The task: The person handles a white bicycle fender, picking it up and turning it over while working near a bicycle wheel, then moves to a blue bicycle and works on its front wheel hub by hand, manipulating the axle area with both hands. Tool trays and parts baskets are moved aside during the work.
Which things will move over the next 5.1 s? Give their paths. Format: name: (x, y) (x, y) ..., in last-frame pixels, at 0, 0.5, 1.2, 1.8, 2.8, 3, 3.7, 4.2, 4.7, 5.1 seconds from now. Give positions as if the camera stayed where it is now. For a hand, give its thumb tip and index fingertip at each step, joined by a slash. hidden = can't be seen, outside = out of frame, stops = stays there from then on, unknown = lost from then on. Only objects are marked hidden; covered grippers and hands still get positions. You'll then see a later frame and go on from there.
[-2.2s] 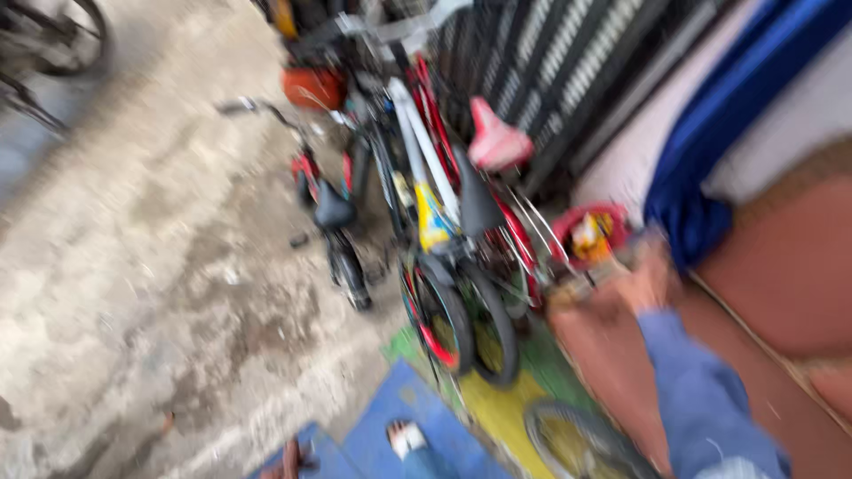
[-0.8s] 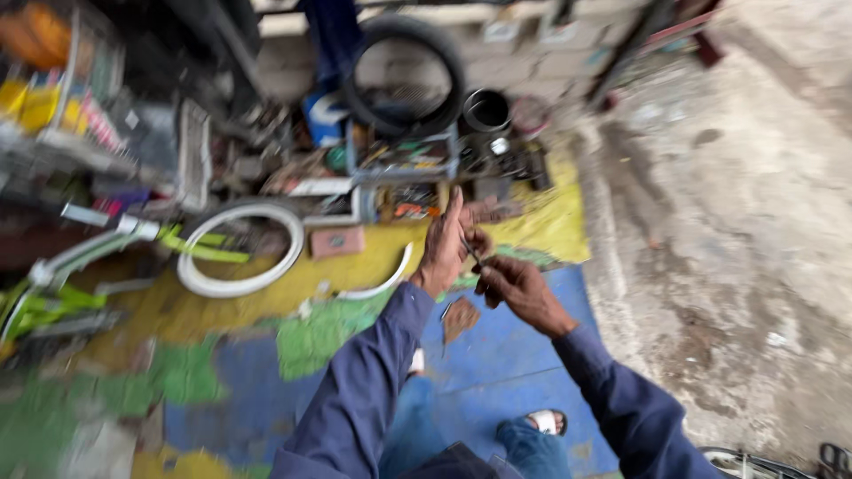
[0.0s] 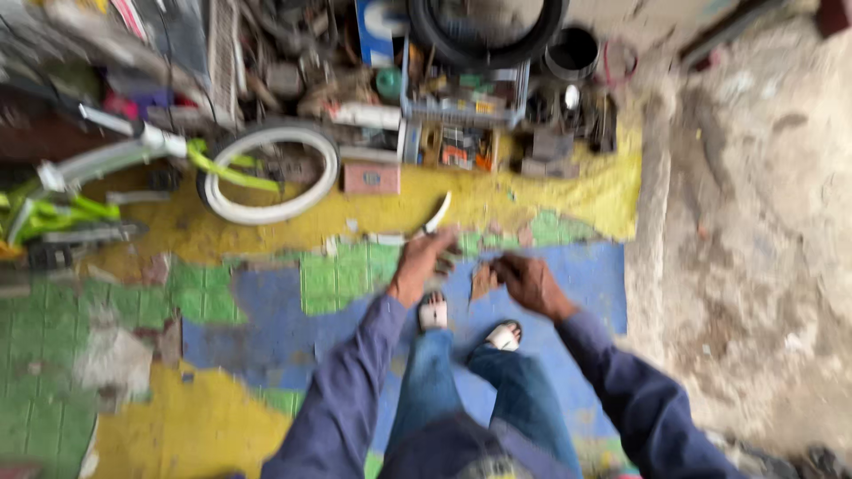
thin metal rod tool: (477, 259) (469, 234) (418, 212) (455, 200) (478, 147) hidden hidden hidden hidden hidden
brown rag: (483, 279) (483, 279) (483, 279) (483, 279) (483, 279) (483, 279) (442, 278) (417, 291) (422, 260) (389, 174)
left hand: (447, 232)/(456, 242) (454, 220)/(460, 223) (406, 202)/(410, 210) (431, 209)/(425, 207) (418, 256)/(414, 251) (414, 262)/(411, 258) (425, 271)/(422, 273) (418, 275)/(418, 287) (417, 258)/(412, 262) (383, 183)/(367, 187)
right hand: (497, 266)/(496, 267) (508, 254)/(507, 253) (441, 226)/(442, 220) (466, 208)/(460, 199) (475, 166)/(477, 153) (477, 230)/(487, 217) (453, 273)/(454, 269) (419, 288)/(422, 282) (443, 274)/(446, 266) (460, 278)/(463, 268)

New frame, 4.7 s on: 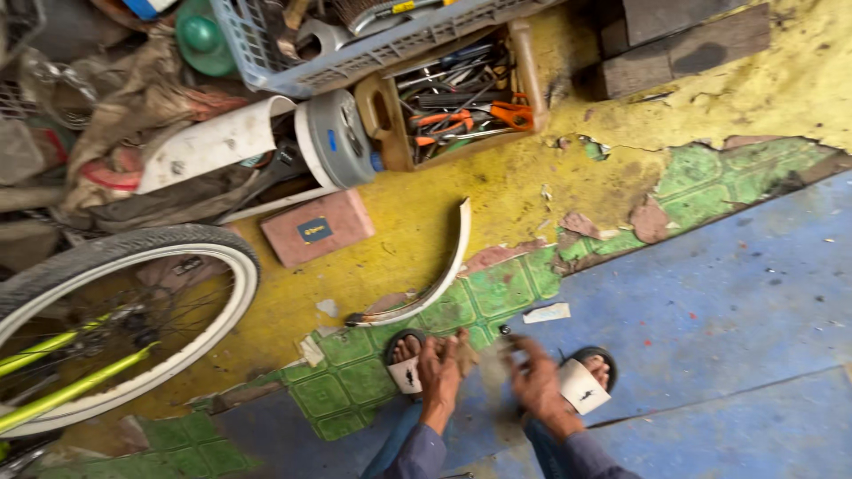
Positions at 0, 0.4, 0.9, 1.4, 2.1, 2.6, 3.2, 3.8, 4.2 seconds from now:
white bicycle fender: (437, 290) (437, 290) (435, 290) (471, 313) (594, 388) outside (826, 470) (658, 313) (787, 349)
brown rag: (462, 354) (321, 234) (349, 219) stops
small piece of sandpaper: (546, 313) (546, 313) (533, 338) (513, 331) (657, 375) outside (822, 425) (804, 338) outside
left hand: (453, 335)/(448, 343) (332, 237)/(309, 250) (443, 311)/(426, 291) (447, 340)/(433, 328) (539, 405)/(533, 393) outside (749, 397)/(722, 386) (718, 302)/(698, 276) (768, 324)/(739, 298)
right hand: (511, 352)/(512, 333) (545, 328)/(544, 306) (542, 351)/(538, 337) (505, 335)/(513, 317) (636, 355)/(621, 354) (763, 428)/(729, 391) (753, 362)/(739, 342) (801, 302)/(824, 297) (832, 380)/outside

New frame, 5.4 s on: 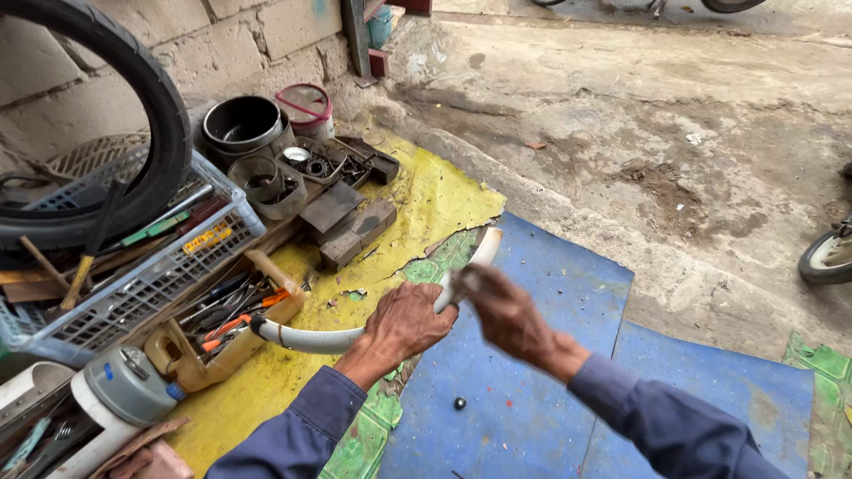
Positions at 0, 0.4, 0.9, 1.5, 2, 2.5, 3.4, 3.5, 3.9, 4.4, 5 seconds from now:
white bicycle fender: (399, 323) (403, 327) (419, 327) (439, 318) (435, 321) (434, 321) (444, 322) (447, 320) (443, 321) (428, 324) (418, 326)
small piece of sandpaper: (457, 283) (472, 277) (491, 267) (493, 268) (481, 265) (468, 270) (466, 279) (473, 267) (461, 291) (473, 275) (446, 283)
left hand: (449, 305)/(432, 310) (453, 314)/(437, 317) (460, 316)/(441, 321) (461, 304)/(456, 321) (430, 258)/(464, 299) (425, 255)/(456, 299) (441, 271)/(450, 328) (443, 269)/(449, 330) (441, 272)/(453, 327) (420, 259)/(449, 315) (401, 249)/(447, 299)
right hand: (476, 284)/(461, 265) (487, 290)/(472, 272) (501, 278)/(488, 256) (494, 280)/(481, 261) (483, 288)/(465, 270) (472, 290)/(456, 274) (475, 290)/(458, 275) (481, 289)/(460, 275) (478, 297)/(462, 281) (484, 283)/(470, 269) (475, 280)/(456, 268)

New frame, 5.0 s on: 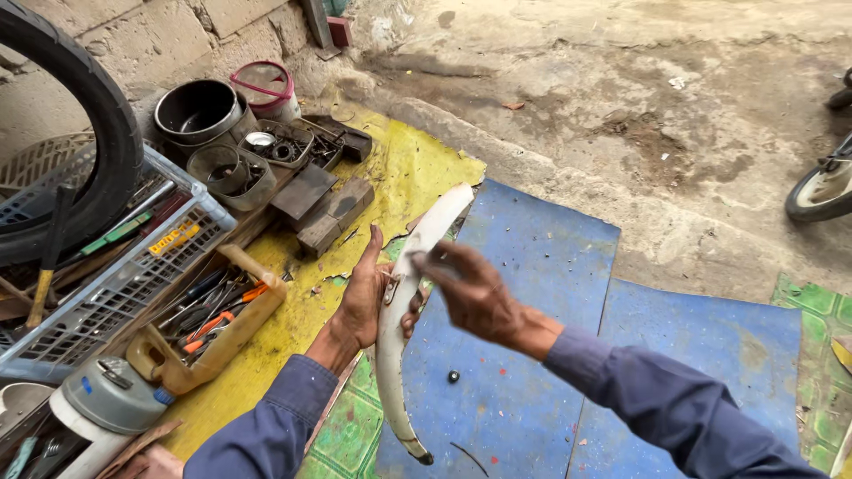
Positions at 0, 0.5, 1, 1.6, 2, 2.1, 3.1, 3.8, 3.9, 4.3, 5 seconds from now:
white bicycle fender: (395, 306) (399, 309) (402, 296) (416, 285) (414, 281) (413, 276) (403, 307) (423, 291) (421, 290) (409, 304) (403, 314)
small piece of sandpaper: (421, 259) (461, 217) (451, 240) (472, 202) (462, 218) (431, 254) (443, 252) (476, 212) (470, 224) (432, 261) (451, 245)
left hand: (370, 228)/(424, 275) (373, 227)/(428, 276) (379, 229)/(430, 278) (429, 272)/(428, 290) (433, 274)/(427, 293) (433, 277)/(423, 297) (443, 294)/(422, 303) (441, 292)/(420, 311) (437, 291)/(426, 308) (416, 267)/(428, 299) (380, 234)/(428, 283)
right hand: (451, 252)/(429, 242) (467, 241)/(449, 220) (461, 247)/(445, 232) (479, 233)/(465, 212) (462, 241)/(444, 223) (454, 251)/(435, 237) (469, 256)/(448, 243) (475, 244)/(464, 227) (474, 247)/(462, 232) (461, 263)/(441, 249) (456, 258)/(439, 244)

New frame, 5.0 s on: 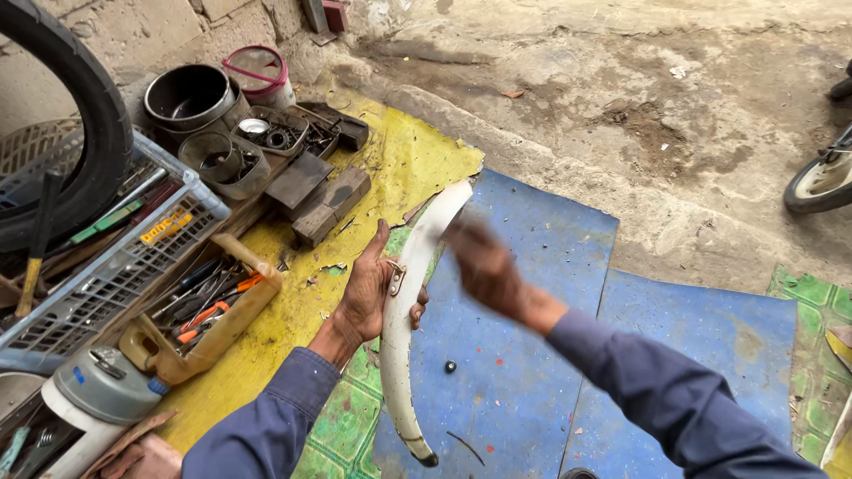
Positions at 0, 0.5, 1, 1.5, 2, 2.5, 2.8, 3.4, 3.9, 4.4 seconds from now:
white bicycle fender: (399, 303) (401, 310) (400, 309) (400, 305) (404, 302) (416, 293) (414, 291) (407, 308) (406, 309) (411, 299)
small piece of sandpaper: (449, 233) (463, 225) (443, 238) (465, 212) (422, 265) (462, 209) (449, 236) (430, 273) (457, 233) (427, 262)
left hand: (376, 222)/(426, 272) (386, 227)/(432, 278) (384, 229)/(426, 283) (381, 225)/(423, 278) (389, 231)/(429, 284) (437, 269)/(433, 294) (451, 301)/(425, 294) (455, 316)/(425, 298) (454, 314)/(424, 298) (397, 244)/(432, 281)
right hand: (454, 247)/(437, 232) (464, 249)/(450, 232) (464, 242)/(449, 230) (468, 243)/(451, 227) (452, 262)/(429, 248) (469, 245)/(451, 227) (467, 252)/(442, 240) (466, 267)/(440, 254) (471, 254)/(451, 241) (450, 276)/(426, 258)

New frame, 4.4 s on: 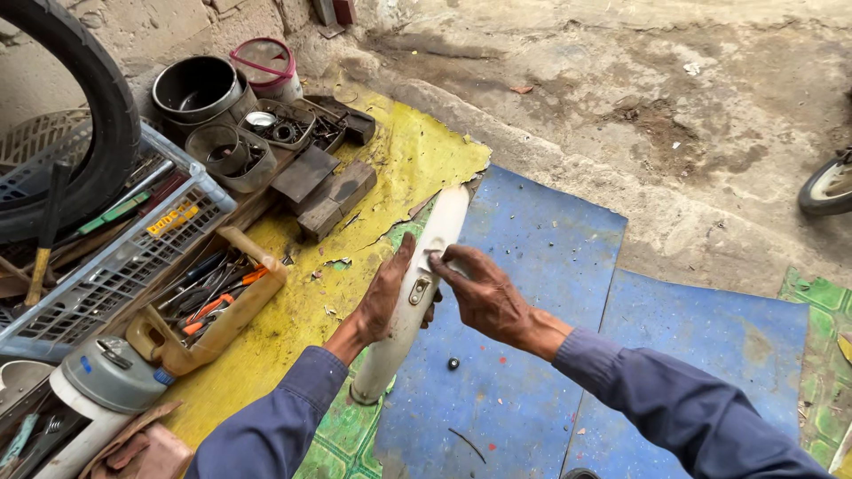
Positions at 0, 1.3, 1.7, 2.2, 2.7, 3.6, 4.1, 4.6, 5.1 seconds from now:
white bicycle fender: (415, 295) (445, 290) (446, 288) (424, 253) (419, 254) (418, 256) (421, 256) (425, 262) (421, 270)
small piece of sandpaper: (433, 258) (477, 260) (497, 198) (461, 216) (419, 238) (472, 183) (436, 229) (459, 216) (448, 227)
left hand: (403, 239)/(438, 277) (395, 258)/(385, 285) (435, 325)/(434, 304) (433, 291)/(423, 283) (431, 292)/(422, 285) (429, 291)/(423, 286) (430, 294)/(421, 287) (426, 296)/(417, 285) (409, 298)/(400, 285)
right hand: (456, 273)/(431, 254) (487, 278)/(478, 278) (502, 218)/(499, 217) (459, 251)/(450, 225) (450, 250)/(434, 230) (465, 224)/(453, 204) (462, 240)/(444, 220) (471, 242)/(450, 221) (460, 249)/(441, 235)

